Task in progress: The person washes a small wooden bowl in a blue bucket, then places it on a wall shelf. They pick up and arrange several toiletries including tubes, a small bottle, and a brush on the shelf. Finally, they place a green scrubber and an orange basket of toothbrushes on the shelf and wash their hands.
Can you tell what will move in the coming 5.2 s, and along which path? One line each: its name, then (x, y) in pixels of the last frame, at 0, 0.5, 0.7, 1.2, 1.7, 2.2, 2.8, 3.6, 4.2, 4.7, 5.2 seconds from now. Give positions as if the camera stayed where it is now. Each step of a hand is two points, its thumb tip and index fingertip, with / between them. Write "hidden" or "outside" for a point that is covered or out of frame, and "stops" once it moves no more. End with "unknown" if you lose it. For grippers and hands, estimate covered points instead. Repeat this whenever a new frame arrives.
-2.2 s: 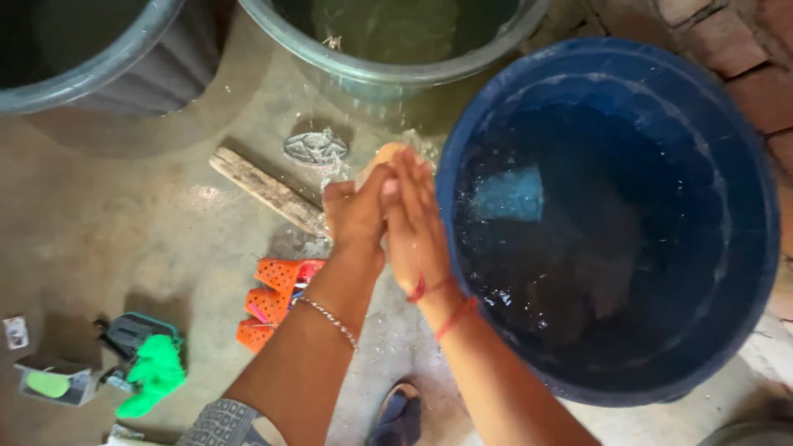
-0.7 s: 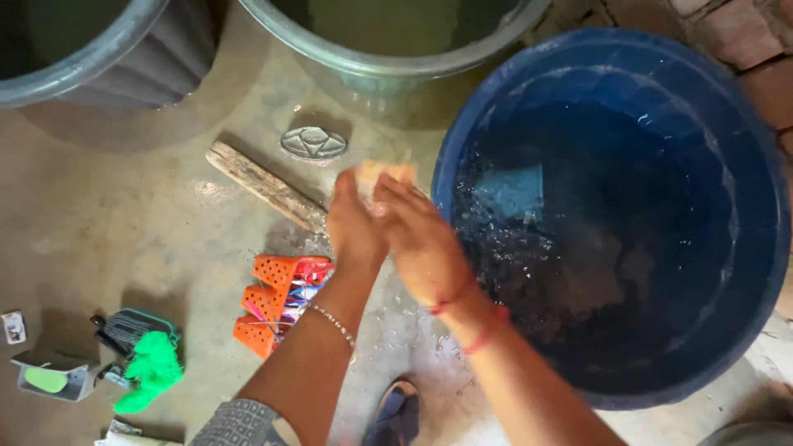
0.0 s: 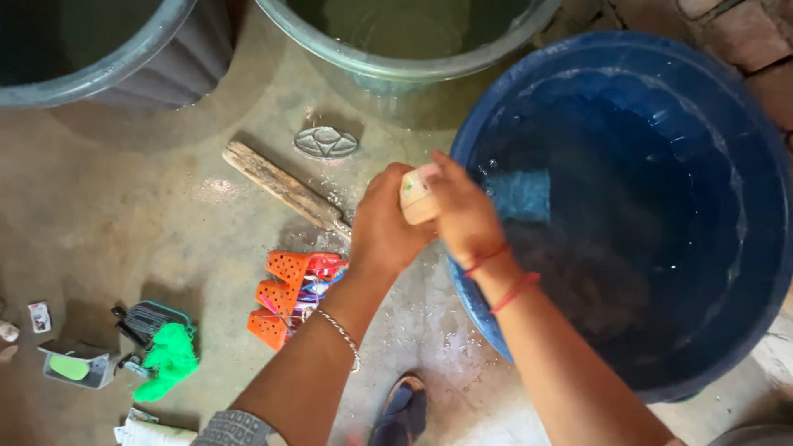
small round peach-lidded jar: (420, 193) (415, 202) (426, 189) outside hidden hidden hidden hidden hidden hidden hidden
left hand: (439, 217)/(413, 177) (417, 188)/(406, 184) (428, 192)/(424, 169) outside/(741, 22) unknown
right hand: (446, 169)/(432, 164) (518, 219)/(502, 219) (479, 197)/(456, 205) (791, 251)/outside unknown

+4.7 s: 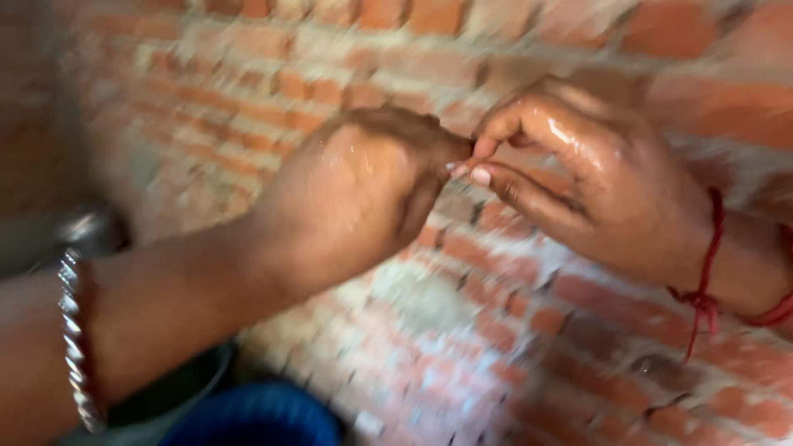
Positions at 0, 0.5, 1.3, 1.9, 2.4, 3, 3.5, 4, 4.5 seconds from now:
left hand: (433, 175)/(461, 168) (100, 371)/(108, 355) outside outside outside outside outside outside outside
right hand: (478, 180)/(493, 151) (137, 337)/(130, 332) outside outside outside outside outside outside outside

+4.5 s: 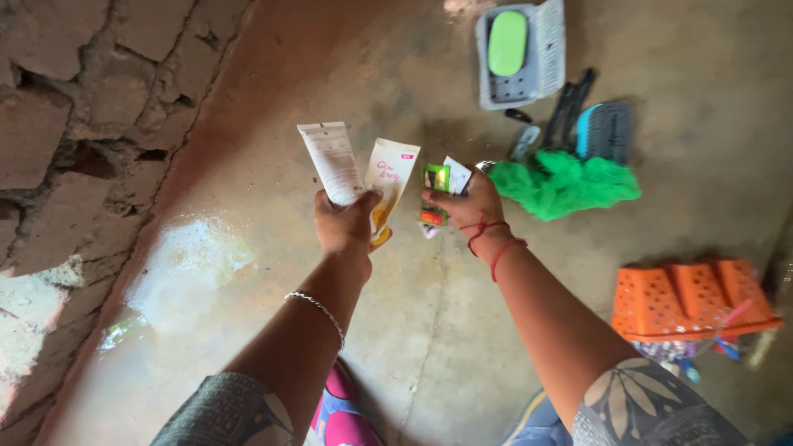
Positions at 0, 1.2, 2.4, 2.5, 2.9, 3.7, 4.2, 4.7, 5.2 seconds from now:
white tube with white cap: (332, 164) (345, 233) hidden hidden hidden hidden hidden hidden hidden
face wash tube with yellow cap: (388, 186) (468, 382) hidden hidden hidden hidden hidden hidden hidden
bunch of green and white sachets: (442, 192) (515, 347) hidden hidden hidden hidden hidden hidden hidden
left hand: (379, 192)/(352, 191) (425, 314)/(381, 281) unknown
right hand: (422, 194)/(442, 178) (475, 316)/(498, 248) unknown

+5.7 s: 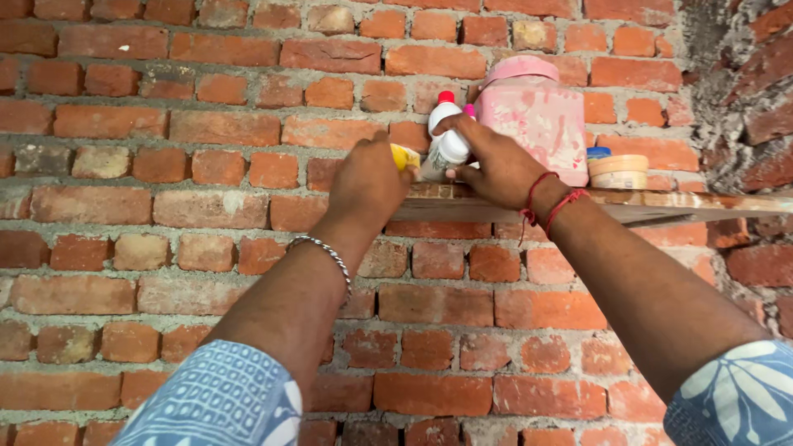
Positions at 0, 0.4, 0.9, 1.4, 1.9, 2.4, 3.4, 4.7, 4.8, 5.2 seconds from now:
white tube with white cap: (446, 154) (444, 156) (441, 149) (436, 183) (431, 197) (431, 197) hidden hidden hidden hidden
face wash tube with yellow cap: (404, 159) (411, 164) (413, 178) (414, 186) (397, 211) (397, 211) hidden hidden hidden hidden
left hand: (411, 173)/(384, 147) (419, 167)/(390, 165) (417, 177)/(390, 179) (409, 189)/(394, 180) (403, 190)/(399, 170) (326, 407)/(349, 387) unknown
right hand: (447, 177)/(438, 132) (446, 163)/(431, 148) (442, 150)/(438, 122) (439, 182)/(431, 177) (436, 194)/(432, 174) (368, 383)/(368, 370) unknown

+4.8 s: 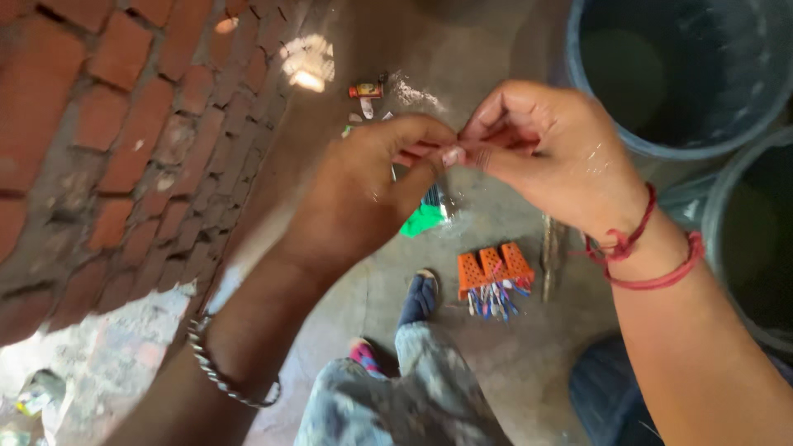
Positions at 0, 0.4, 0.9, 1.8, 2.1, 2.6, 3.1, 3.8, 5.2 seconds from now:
turquoise scrub brush with gray bristles: (431, 196) (442, 143) (447, 115) (380, 137) (376, 137) (359, 122) (353, 115) outside hidden
bunch of black razors: hidden (430, 82) (430, 82) (404, 83) (407, 89) (388, 18) outside hidden hidden
left hand: (449, 159)/(451, 149) (443, 99)/(444, 99) (433, 129)/(432, 118) (393, 128)/(381, 134) (393, 139)/(369, 130) (376, 102)/(365, 110) (370, 103)/(356, 108) outside unknown
right hand: (462, 156)/(474, 143) (446, 103)/(453, 98) (433, 124)/(461, 96) (426, 126)/(416, 118) (427, 141)/(430, 132) (383, 115)/(388, 122) (378, 123)/(385, 115) outside unknown

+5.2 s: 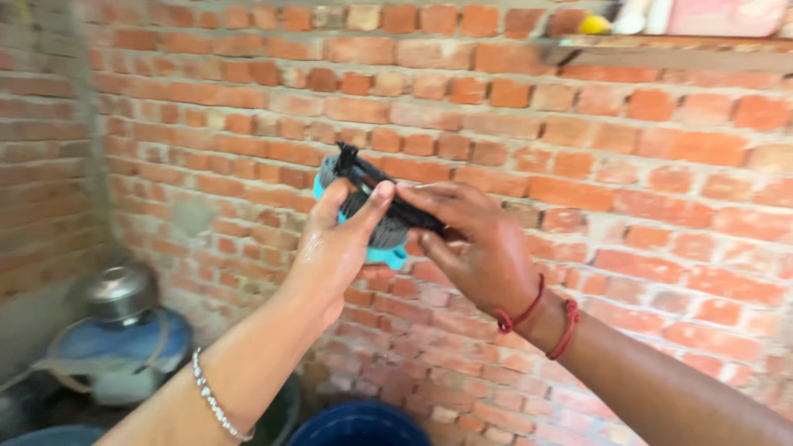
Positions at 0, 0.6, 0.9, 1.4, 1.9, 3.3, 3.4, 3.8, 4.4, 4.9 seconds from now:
turquoise scrub brush with gray bristles: (362, 217) (487, 62) outside outside outside outside outside outside outside outside
bunch of black razors: (384, 188) (577, 5) outside outside outside outside outside outside outside outside
left hand: (385, 187)/(383, 197) (536, 61)/(513, 31) outside outside outside outside outside outside outside outside
right hand: (416, 238)/(402, 188) (604, 25)/outside outside outside outside outside outside outside outside outside

